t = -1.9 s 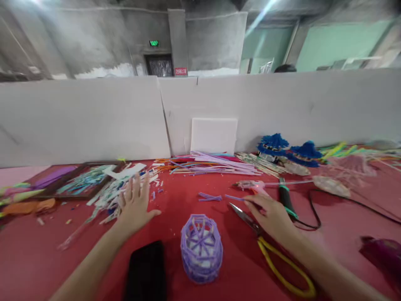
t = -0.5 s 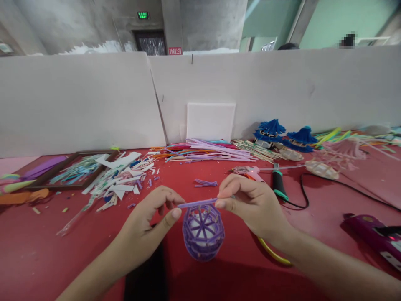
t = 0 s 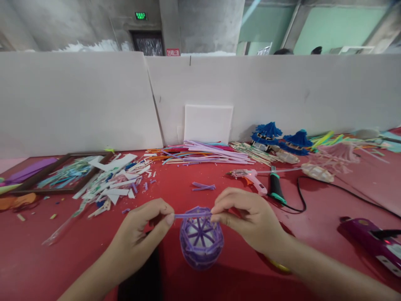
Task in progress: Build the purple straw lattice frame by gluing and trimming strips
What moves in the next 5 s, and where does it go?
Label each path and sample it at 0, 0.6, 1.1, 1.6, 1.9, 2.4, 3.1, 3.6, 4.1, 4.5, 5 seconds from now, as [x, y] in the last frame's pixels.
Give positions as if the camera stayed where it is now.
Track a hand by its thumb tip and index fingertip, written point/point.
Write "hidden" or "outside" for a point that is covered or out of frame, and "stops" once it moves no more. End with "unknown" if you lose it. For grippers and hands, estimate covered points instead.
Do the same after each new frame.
long purple straw strip: [194, 216] [198, 218] [201, 222] [200, 223] [200, 227] [201, 227] stops
left hand: [171, 212]/[168, 228] [177, 215]/[170, 232] [181, 216]/[169, 234] [176, 213]/[170, 228] [180, 217]/[174, 232] [182, 218]/[172, 237] [182, 223]/[172, 237] [183, 223]/[173, 238] [185, 225]/[171, 238] [187, 225]/[172, 238] [180, 239]/[184, 203]
right hand: [208, 216]/[209, 220] [223, 216]/[214, 219] [229, 224]/[223, 219] [229, 227]/[222, 213] [228, 230]/[220, 218] [232, 229]/[223, 216] [235, 234]/[225, 225] [233, 235]/[225, 227] [232, 234]/[224, 227] [231, 233]/[224, 226] [224, 245]/[239, 251]

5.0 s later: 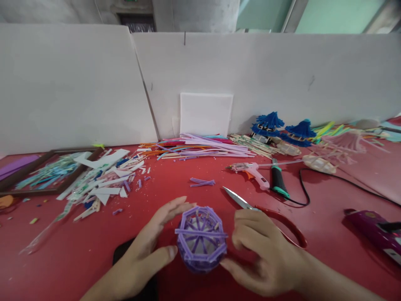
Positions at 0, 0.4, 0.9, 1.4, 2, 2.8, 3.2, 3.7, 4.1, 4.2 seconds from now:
purple straw lattice frame: [201, 239] [199, 238] [198, 239] [193, 239] [195, 237] [195, 242] [194, 242] stops
long purple straw strip: [201, 233] [201, 232] [193, 239] [199, 236] [200, 224] [195, 227] [192, 229] stops
left hand: [176, 243]/[180, 202] [169, 230]/[175, 205] [188, 257]/[184, 206] [192, 278]/[172, 204] [180, 272]/[172, 200] [193, 259]/[174, 209] [193, 260]/[175, 210] [192, 263]/[174, 210] [186, 272]/[173, 211] [169, 251]/[171, 210]
right hand: [227, 250]/[245, 257] [236, 214]/[235, 226] [206, 226]/[205, 230] [211, 203]/[207, 182] [222, 245]/[218, 250] [192, 221]/[191, 230] [193, 225]/[192, 233] [194, 225]/[193, 233] [190, 224]/[186, 222] [191, 224]/[181, 224]

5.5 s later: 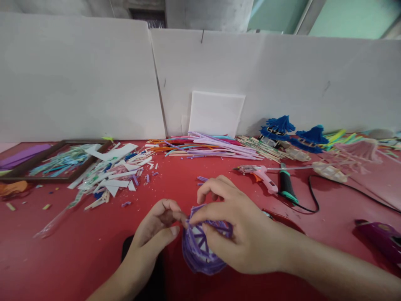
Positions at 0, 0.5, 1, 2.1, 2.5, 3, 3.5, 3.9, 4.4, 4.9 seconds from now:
purple straw lattice frame: [205, 240] [208, 238] [207, 239] [210, 237] [208, 239] [210, 241] [206, 228] [203, 231] stops
long purple straw strip: [209, 225] [211, 225] [209, 228] [212, 228] [209, 230] [210, 228] [206, 215] [204, 219] stops
left hand: [181, 224]/[181, 216] [190, 209]/[187, 210] [190, 216]/[185, 214] [194, 223]/[177, 220] [193, 225]/[174, 221] [176, 215]/[174, 213] [189, 239]/[203, 235] [196, 235]/[204, 237] [196, 236]/[205, 242] [198, 236]/[206, 239]
right hand: [208, 224]/[190, 228] [228, 226]/[245, 251] [223, 225]/[234, 246] [233, 225]/[238, 237] [229, 228]/[239, 240] [234, 228]/[238, 239] [240, 263]/[241, 275] [225, 239]/[220, 231] [220, 244]/[214, 241] [223, 244]/[218, 252]

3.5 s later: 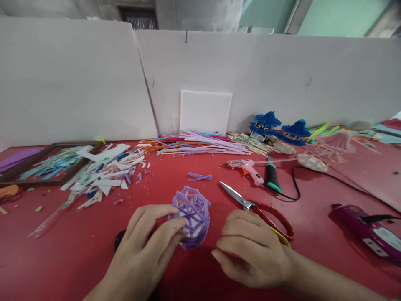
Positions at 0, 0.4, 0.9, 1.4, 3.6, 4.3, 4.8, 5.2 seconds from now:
pink hot glue gun: [249, 168] [249, 168] [249, 168] [249, 168] hidden [248, 226] stops
left hand: [175, 229]/[187, 224] [180, 224]/[186, 225] [180, 225]/[187, 229] [183, 225]/[189, 227] [186, 203]/[195, 204] [187, 199]/[192, 207] stops
right hand: [218, 245]/[217, 255] [206, 226]/[202, 220] [201, 231]/[196, 229] [202, 229]/[199, 237] unknown

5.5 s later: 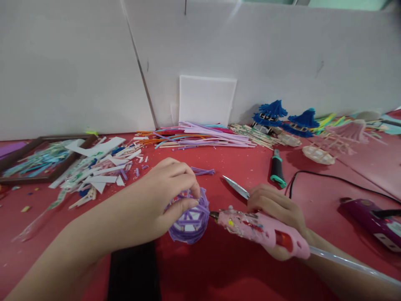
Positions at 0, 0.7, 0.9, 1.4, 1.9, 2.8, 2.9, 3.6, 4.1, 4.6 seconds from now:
purple straw lattice frame: [188, 216] [189, 215] [189, 214] [189, 215] [188, 213] [205, 226] stops
long purple straw strip: [194, 203] [193, 205] [193, 205] [192, 205] [189, 202] [206, 213] [204, 215] stops
pink hot glue gun: [262, 230] [262, 231] [263, 231] [267, 234] [262, 202] [257, 169] stops
left hand: [195, 197]/[197, 203] [198, 197]/[195, 204] [197, 197]/[194, 203] [195, 198]/[192, 204] [180, 176]/[180, 175] [189, 213]/[180, 227] [187, 213]/[176, 227] [190, 220]/[174, 237] [188, 221]/[175, 232] [188, 221]/[176, 233]
right hand: [256, 223]/[251, 220] [260, 224]/[248, 218] [255, 213]/[247, 216] [256, 214]/[246, 216] unknown

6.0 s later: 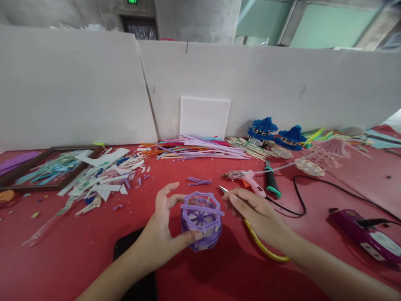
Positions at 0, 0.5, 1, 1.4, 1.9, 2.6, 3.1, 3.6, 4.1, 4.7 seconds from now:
purple straw lattice frame: [201, 222] [198, 221] [197, 214] [196, 226] [199, 228] [195, 229] stops
long purple straw strip: [202, 209] [199, 211] [197, 207] [200, 227] [200, 229] [195, 226] stops
left hand: [202, 230]/[185, 191] [191, 257]/[182, 192] [193, 241]/[178, 188] [199, 254]/[193, 208] [200, 262]/[194, 209] [189, 271]/[178, 204] [155, 234]/[175, 201] [163, 181]/[164, 170] [187, 175]/[191, 173] [189, 185]/[196, 191]
right hand: [228, 196]/[225, 207] [210, 238]/[213, 204] [206, 235]/[207, 198] [209, 237]/[204, 205] [213, 235]/[204, 207] [247, 189]/[242, 193] [208, 184]/[201, 183] [203, 175]/[199, 179] [204, 170]/[202, 173] [202, 188]/[200, 192]

